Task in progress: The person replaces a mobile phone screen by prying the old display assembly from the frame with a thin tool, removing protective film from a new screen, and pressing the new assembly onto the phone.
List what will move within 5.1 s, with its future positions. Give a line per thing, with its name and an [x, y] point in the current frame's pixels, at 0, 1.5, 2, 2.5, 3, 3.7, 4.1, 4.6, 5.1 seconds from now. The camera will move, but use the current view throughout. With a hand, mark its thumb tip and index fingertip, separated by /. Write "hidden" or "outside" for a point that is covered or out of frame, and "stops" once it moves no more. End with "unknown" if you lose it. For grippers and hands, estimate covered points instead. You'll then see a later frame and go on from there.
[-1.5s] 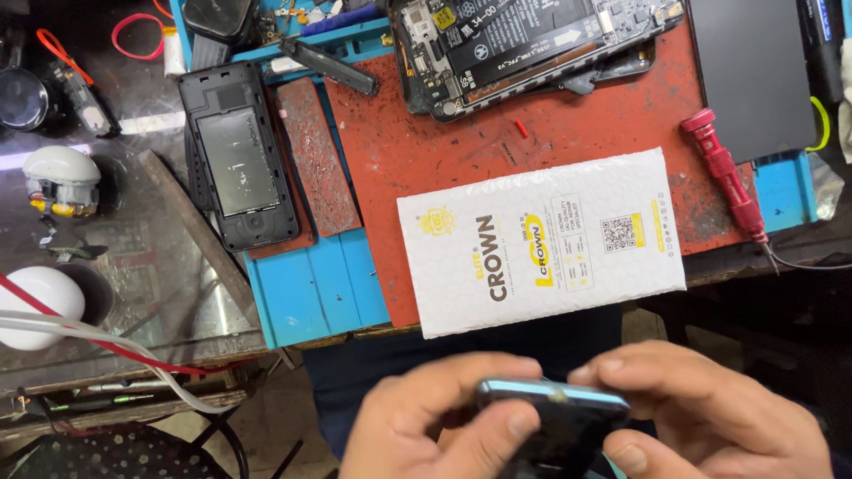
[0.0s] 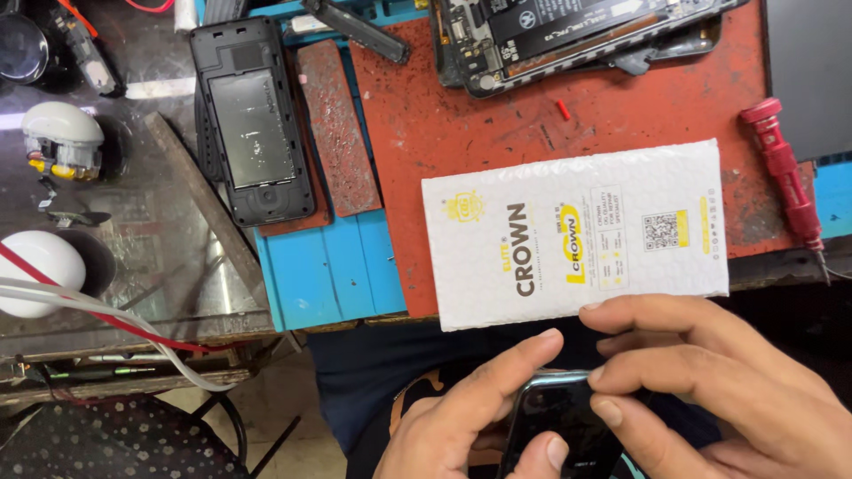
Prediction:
blue smartphone frame: [564, 428] [574, 428] [569, 421] [567, 427] [568, 427] [595, 444] [601, 456] [604, 458] [600, 450]
left hand: [554, 443]/[552, 338] [553, 456]/[555, 363] [548, 443]/[547, 335] [546, 442]/[552, 354] [561, 400]/[564, 363] [575, 430]/[575, 405] [586, 447]/[585, 420] [590, 455]/[585, 427] [577, 441]/[577, 415]
right hand: [597, 398]/[601, 369] outside/[643, 462] outside/[787, 469] outside/[745, 441] outside/[760, 459] [661, 471]/[700, 385] [621, 447]/[624, 404] [613, 451]/[630, 422] [616, 461]/[617, 416]

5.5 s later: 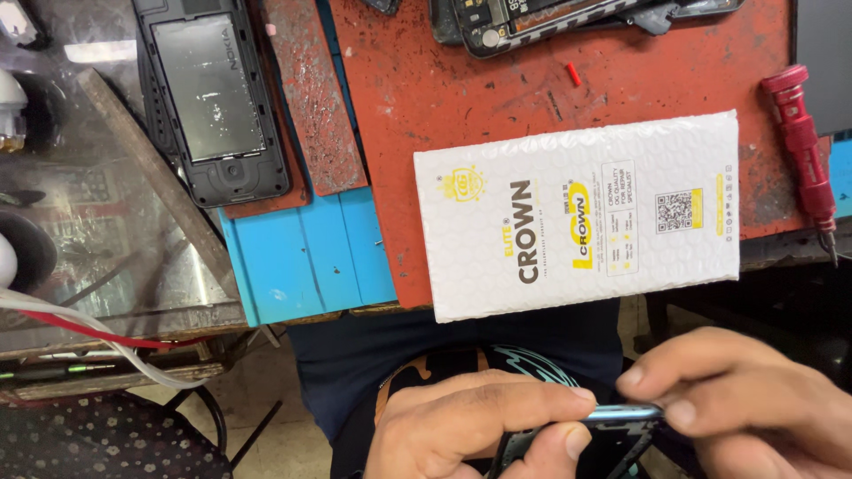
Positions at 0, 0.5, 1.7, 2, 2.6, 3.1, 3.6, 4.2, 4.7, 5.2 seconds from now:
blue smartphone frame: [599, 442] [599, 446] [606, 452] [608, 452] [611, 456] [609, 456] [603, 453] [605, 453] [602, 449] [602, 445]
left hand: [577, 433]/[575, 405] [574, 449]/[578, 402] [595, 468]/[586, 433] [600, 468]/[589, 433] [603, 467]/[591, 436] [604, 471]/[588, 437] [603, 453]/[580, 432] [601, 450]/[578, 430] [597, 445]/[572, 429] [585, 442]/[570, 410]
right hand: [701, 432]/[670, 390] outside/[710, 464] [615, 464]/[635, 421] [621, 456]/[641, 423] [628, 463]/[641, 441] [623, 461]/[642, 443] [619, 460]/[633, 434] [611, 458]/[629, 447] [611, 455]/[629, 438] [717, 467]/[680, 449]

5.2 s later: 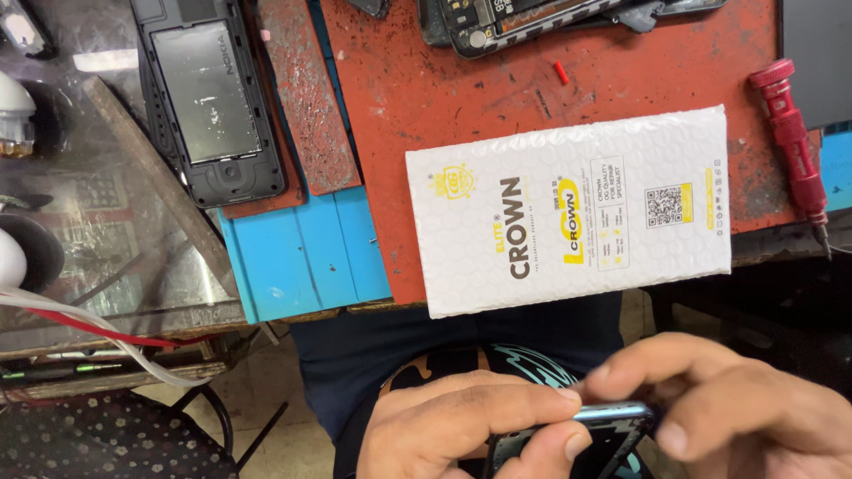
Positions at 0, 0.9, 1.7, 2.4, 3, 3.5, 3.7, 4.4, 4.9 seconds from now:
blue smartphone frame: [595, 439] [600, 440] [621, 459] [614, 462] [509, 396] [567, 451] [556, 467] [638, 468] [609, 433]
black replacement screen with gold-printed film: hidden [593, 468] [621, 476] [614, 478] [508, 416] [566, 468] outside outside [603, 451]
left hand: [579, 436]/[564, 405] outside/[575, 424] [555, 478]/[583, 442] [558, 476]/[578, 423] [433, 402]/[414, 348] [482, 476]/[477, 421] outside/[489, 429] [438, 476]/[456, 435] [491, 450]/[511, 414]
right hand: [711, 461]/[675, 443] [664, 440]/[680, 404] [659, 467]/[668, 419] outside/[652, 428] [597, 464]/[578, 416] [631, 471]/[633, 410] [653, 478]/[622, 416] outside/[666, 425] [653, 472]/[654, 400]

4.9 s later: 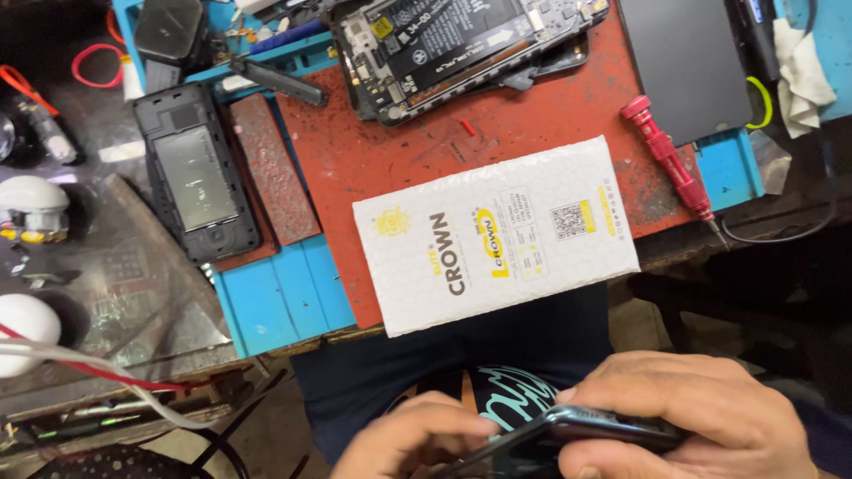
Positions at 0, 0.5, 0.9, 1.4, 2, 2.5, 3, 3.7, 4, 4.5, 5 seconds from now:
blue smartphone frame: [552, 436] [561, 463] [557, 462] [522, 430] [498, 424] [441, 393] [509, 260] [504, 248] [497, 256] [499, 255] [508, 250]
black replacement screen with gold-printed film: [549, 454] [557, 476] [553, 476] [526, 447] [501, 433] [443, 393] [509, 256] [504, 245] [497, 252] [499, 252] [508, 247]
left hand: [460, 468]/[479, 435] [493, 467]/[514, 436] [489, 476]/[506, 450] [453, 474]/[478, 452] [429, 445]/[503, 370] [320, 454]/[416, 285] [285, 428]/[275, 273] [430, 341]/[391, 197] [423, 334]/[370, 166] [431, 325]/[447, 179] [422, 312]/[464, 174]
right hand: [576, 461]/[572, 396] [598, 477]/[556, 423] outside/[556, 430] [545, 439]/[580, 364] [526, 411]/[555, 340] outside/[508, 342] [559, 332]/[560, 195] [580, 308]/[565, 171] [586, 303]/[564, 173] [578, 299]/[557, 168] [581, 299]/[548, 158]

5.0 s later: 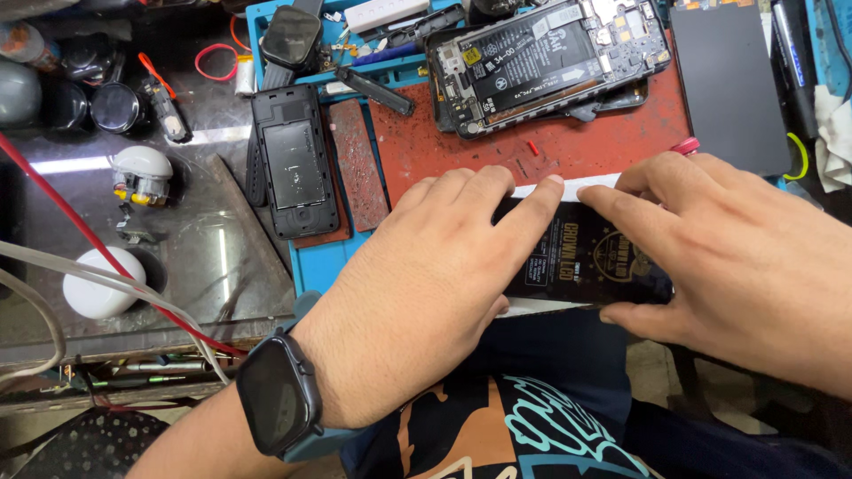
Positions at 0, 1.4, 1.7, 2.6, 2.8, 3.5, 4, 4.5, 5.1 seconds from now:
black replacement screen with gold-printed film: [566, 253] [643, 243] [580, 260] [490, 244] [485, 234] [486, 227] [492, 227] [495, 223] [487, 226]
left hand: [494, 294]/[553, 177] [551, 322]/[599, 120] [526, 325]/[541, 124] [475, 329]/[413, 119] [476, 332]/[410, 116] stops
right hand: [620, 314]/[599, 188] [662, 287]/[644, 172] [697, 247]/[709, 149] [493, 259]/[472, 210] [489, 255]/[477, 214] [473, 251]/[477, 215] [472, 243]/[475, 209] [482, 258]/[489, 228] [487, 291]/[477, 258]

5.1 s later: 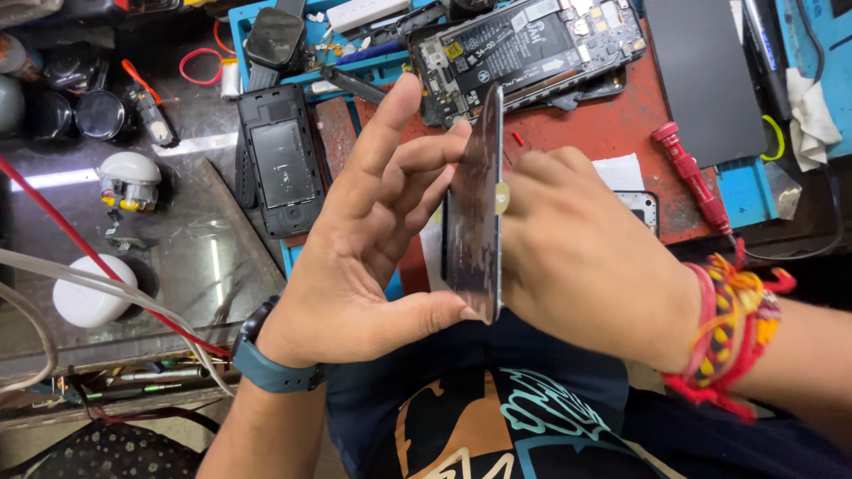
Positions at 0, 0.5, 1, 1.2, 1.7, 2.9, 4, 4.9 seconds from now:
right hand: [478, 275]/[467, 243] [500, 289]/[496, 263] [495, 293]/[487, 266] [504, 280]/[498, 258] [495, 232]/[468, 212] [495, 228]/[473, 207] [507, 234]/[498, 188] [485, 217]/[495, 182]

